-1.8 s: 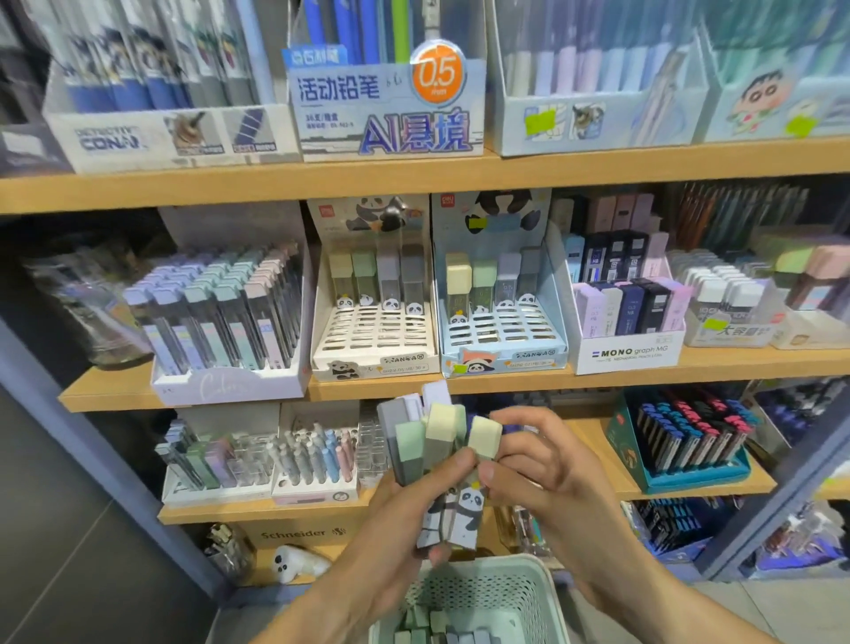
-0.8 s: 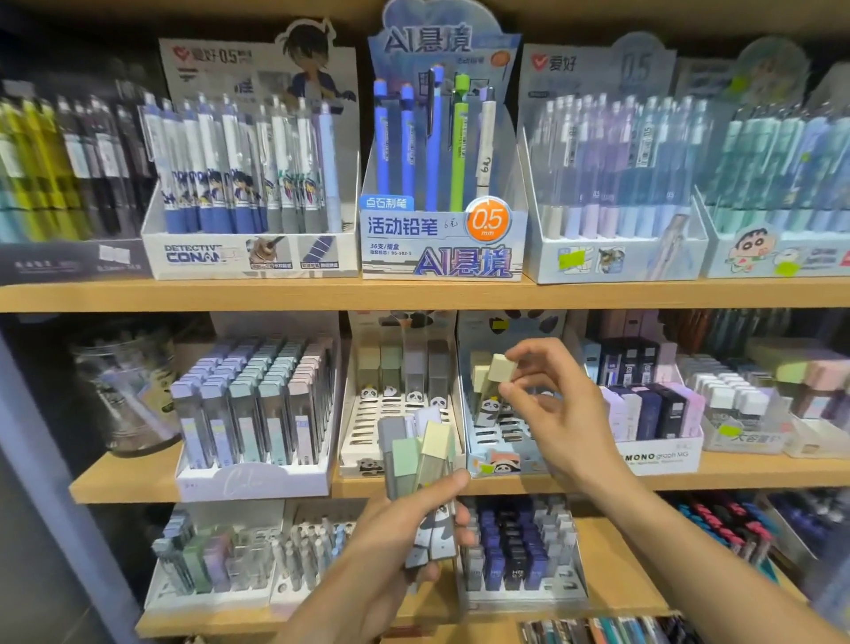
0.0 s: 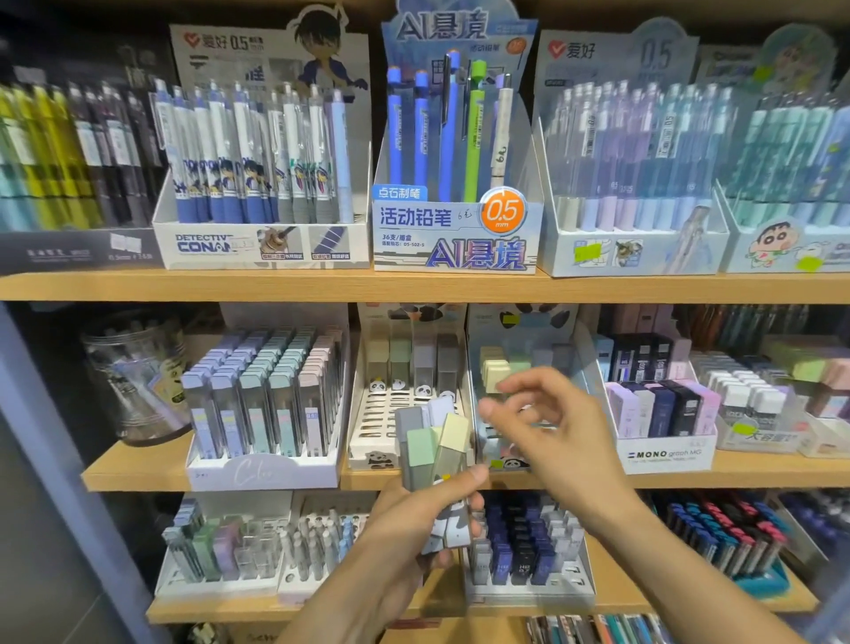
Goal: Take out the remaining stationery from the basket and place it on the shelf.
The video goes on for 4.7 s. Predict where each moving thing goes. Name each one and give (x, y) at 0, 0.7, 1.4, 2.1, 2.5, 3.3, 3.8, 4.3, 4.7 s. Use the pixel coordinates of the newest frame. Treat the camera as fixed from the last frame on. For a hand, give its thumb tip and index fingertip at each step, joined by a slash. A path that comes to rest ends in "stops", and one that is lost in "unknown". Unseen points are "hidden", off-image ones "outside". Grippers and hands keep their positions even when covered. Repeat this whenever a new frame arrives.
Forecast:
bunch of pastel panda lead cases: (434, 467) (371, 474) (360, 486) (359, 485) (364, 482) (359, 488) (353, 485) stops
yellow-capped panda lead case: (452, 445) (413, 451) (394, 365) (373, 364) (368, 372) (368, 372) hidden hidden hidden
yellow-capped panda lead case: hidden (381, 450) (375, 482) (374, 481) (382, 476) (402, 368) (372, 369) stops
lavender-capped panda lead case: hidden hidden hidden hidden (368, 422) (370, 467) stops
green-capped panda lead case: (421, 459) (350, 463) (346, 476) (345, 475) (342, 473) (337, 480) (333, 478) (328, 478) (327, 475)
left hand: (498, 473)/(484, 486) (416, 463)/(436, 458) (411, 467)/(405, 479) (407, 468)/(403, 475) (414, 486)/(411, 483) (399, 460)/(401, 483) (398, 460)/(397, 478) (399, 461)/(396, 475) (406, 467)/(388, 482)
right hand: (481, 407)/(498, 389) (438, 441)/(436, 399) (402, 348)/(419, 339) (393, 358)/(391, 351) (389, 357)/(397, 363) (415, 346)/(427, 334) (382, 349)/(379, 337) (381, 357)/(372, 340) (381, 370)/(394, 363)

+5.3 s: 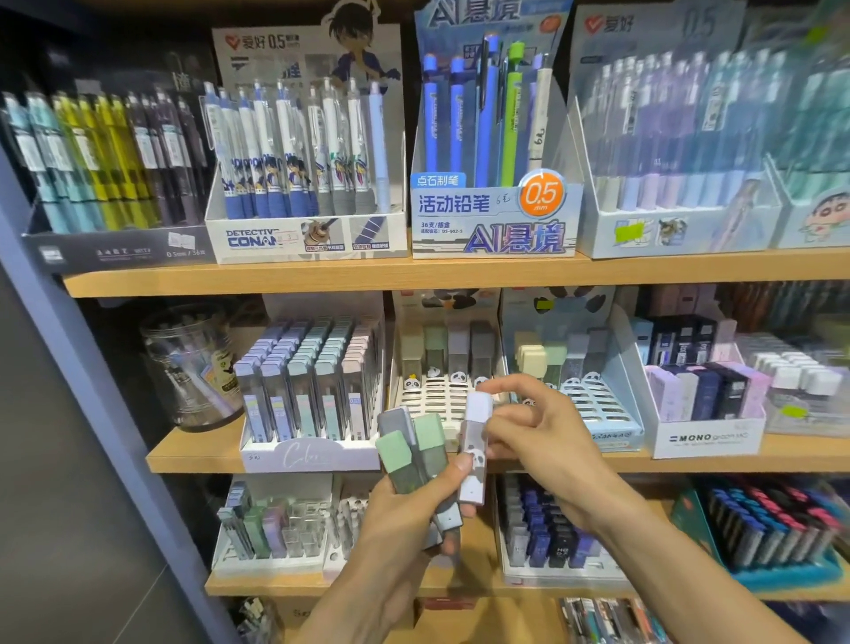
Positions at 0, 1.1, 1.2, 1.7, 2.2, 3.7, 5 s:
bunch of pastel panda lead cases: (418, 467) (412, 460) (411, 461) (419, 458) (399, 460) stops
lavender-capped panda lead case: (475, 445) (455, 358) stops
green-capped panda lead case: (436, 458) (430, 456) (431, 456) (444, 452) (454, 410) (401, 356) hidden
green-capped panda lead case: (401, 463) (388, 448) (388, 448) (395, 451) (386, 451) (405, 444) (435, 357)
gray-capped panda lead case: (396, 428) (399, 421) (398, 421) (408, 420) (397, 422) (383, 426) (402, 461)
left hand: (476, 459)/(476, 462) (448, 467)/(453, 478) (448, 466)/(455, 477) (460, 454)/(462, 465) (445, 448)/(446, 444) (457, 448)/(440, 467) (441, 456)/(439, 469)
right hand: (486, 429)/(477, 394) (465, 343)/(461, 324) (467, 343)/(465, 330) (477, 354)/(461, 334) (466, 379)/(469, 361) (391, 383)/(417, 365) (443, 338)/(439, 327)

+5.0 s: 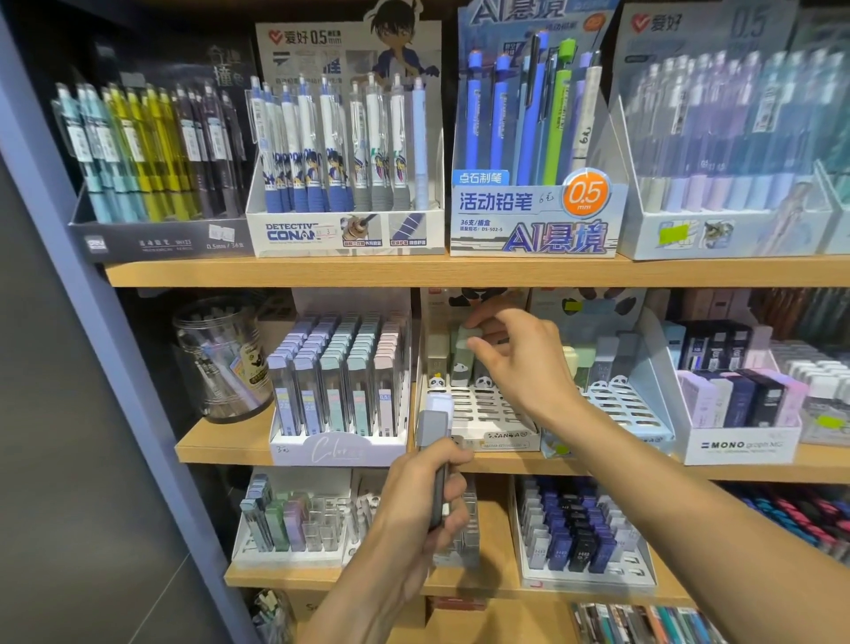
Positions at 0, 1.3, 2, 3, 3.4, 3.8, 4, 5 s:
bunch of pastel panda lead cases: (434, 458) (442, 444) (457, 438) (458, 440) (456, 440) (460, 440) (465, 440) (469, 445)
gray-capped panda lead case: (433, 458) (477, 456) (505, 436) (542, 350) (525, 365) (521, 362) (519, 364) (523, 377)
lavender-capped panda lead case: hidden (444, 427) (468, 426) (471, 439) (471, 438) (473, 437) (479, 438) (499, 444)
lavender-capped panda lead case: hidden (428, 427) (446, 428) (443, 432) (443, 433) (447, 434) (454, 434) (468, 440)
left hand: (473, 455)/(470, 467) (492, 442)/(483, 442) (480, 446)/(486, 427) (480, 440)/(481, 424) (478, 449)/(480, 428) (481, 449)/(485, 431) (486, 447)/(487, 427) (498, 448)/(511, 439)
right hand: (473, 336)/(469, 326) (479, 423)/(478, 400) (497, 414)/(505, 384) (539, 338)/(541, 320) (523, 357)/(521, 340) (523, 353)/(517, 333) (524, 345)/(514, 320) (498, 413)/(485, 377)

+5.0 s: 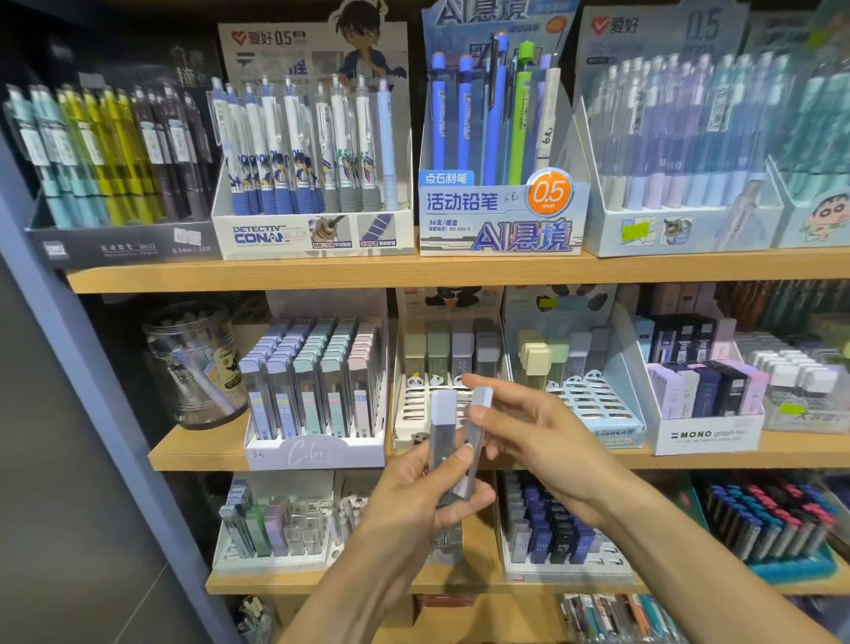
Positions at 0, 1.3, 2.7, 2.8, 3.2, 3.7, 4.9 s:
lavender-capped panda lead case: (473, 441) (465, 362) (458, 348) (458, 348) hidden hidden hidden
lavender-capped panda lead case: (442, 438) (435, 445) (475, 360) (475, 363) (469, 367) (462, 366) hidden
yellow-capped panda lead case: hidden (414, 423) (423, 445) (424, 445) (434, 439) (434, 425) (420, 353)
left hand: (471, 445)/(485, 435) (439, 437)/(462, 435) (430, 443)/(467, 441) (429, 445)/(467, 440) (442, 441)/(461, 427) (428, 438)/(446, 428) (434, 446)/(418, 412)
right hand: (471, 411)/(458, 376) (471, 346)/(469, 328) (488, 341)/(485, 327) (485, 345)/(483, 330) (475, 348)/(467, 333) (471, 357)/(452, 331) (423, 332)/(437, 333)

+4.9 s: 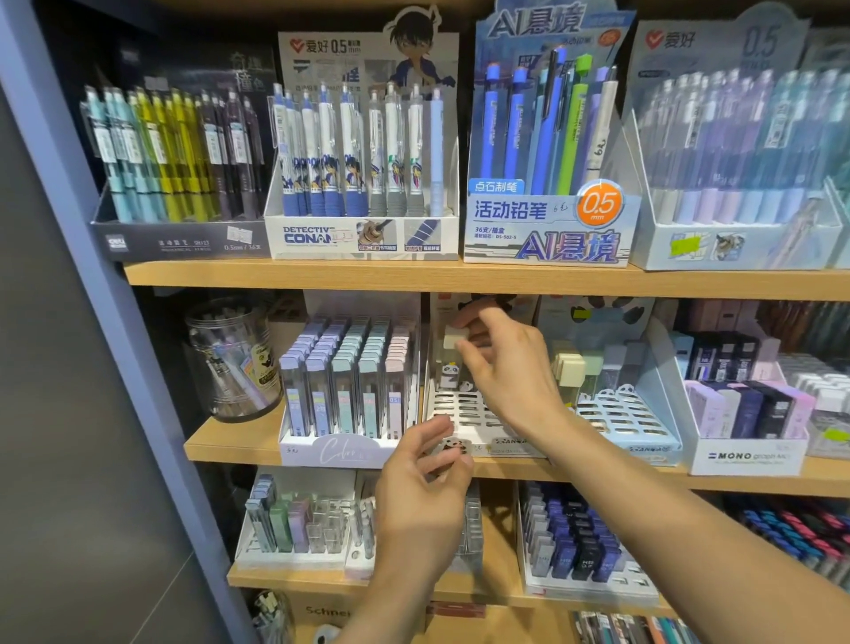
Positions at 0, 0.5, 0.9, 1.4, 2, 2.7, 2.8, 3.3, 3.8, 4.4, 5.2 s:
yellow-capped panda lead case: (452, 359) (446, 366) stops
left hand: (467, 452)/(451, 416) (457, 452)/(453, 416) (455, 453)/(453, 418) (454, 452)/(452, 417) (450, 451)/(451, 415) (544, 586)/(541, 581) outside/(549, 640) outside outside outside outside
right hand: (459, 337)/(472, 339) (448, 349)/(443, 334) (448, 358)/(442, 344) (443, 347)/(441, 335) (463, 353)/(447, 339) outside outside outside outside outside outside

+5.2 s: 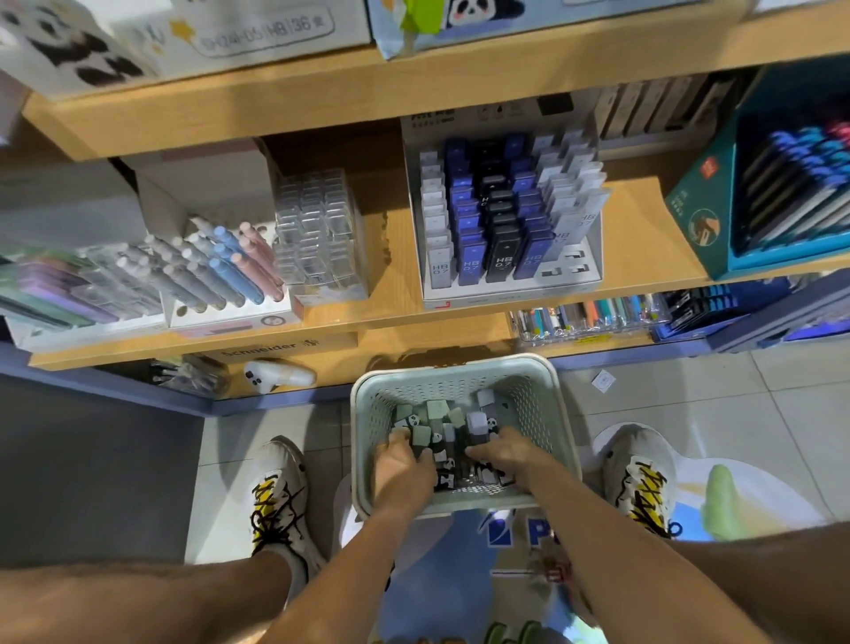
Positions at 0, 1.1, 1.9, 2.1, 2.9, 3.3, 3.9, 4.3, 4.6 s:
bunch of lavender and gray panda lead cases: (471, 445) (407, 274) (293, 173) (274, 177) (114, 133) (4, 62) (11, 75) (38, 73) (65, 77)
lavender-capped panda lead case: hidden (457, 262) (457, 44) (465, 55) hidden hidden outside outside hidden
left hand: (425, 449)/(409, 434) (494, 282)/(513, 245) (342, 106)/(408, 127) (327, 120)/(372, 123) (115, 22)/(237, 62) outside/(135, 14) outside/(141, 37) outside/(167, 47) outside/(205, 44)
right hand: (468, 452)/(485, 449) (380, 323)/(415, 330) (414, 55)/outside (473, 23)/outside unknown

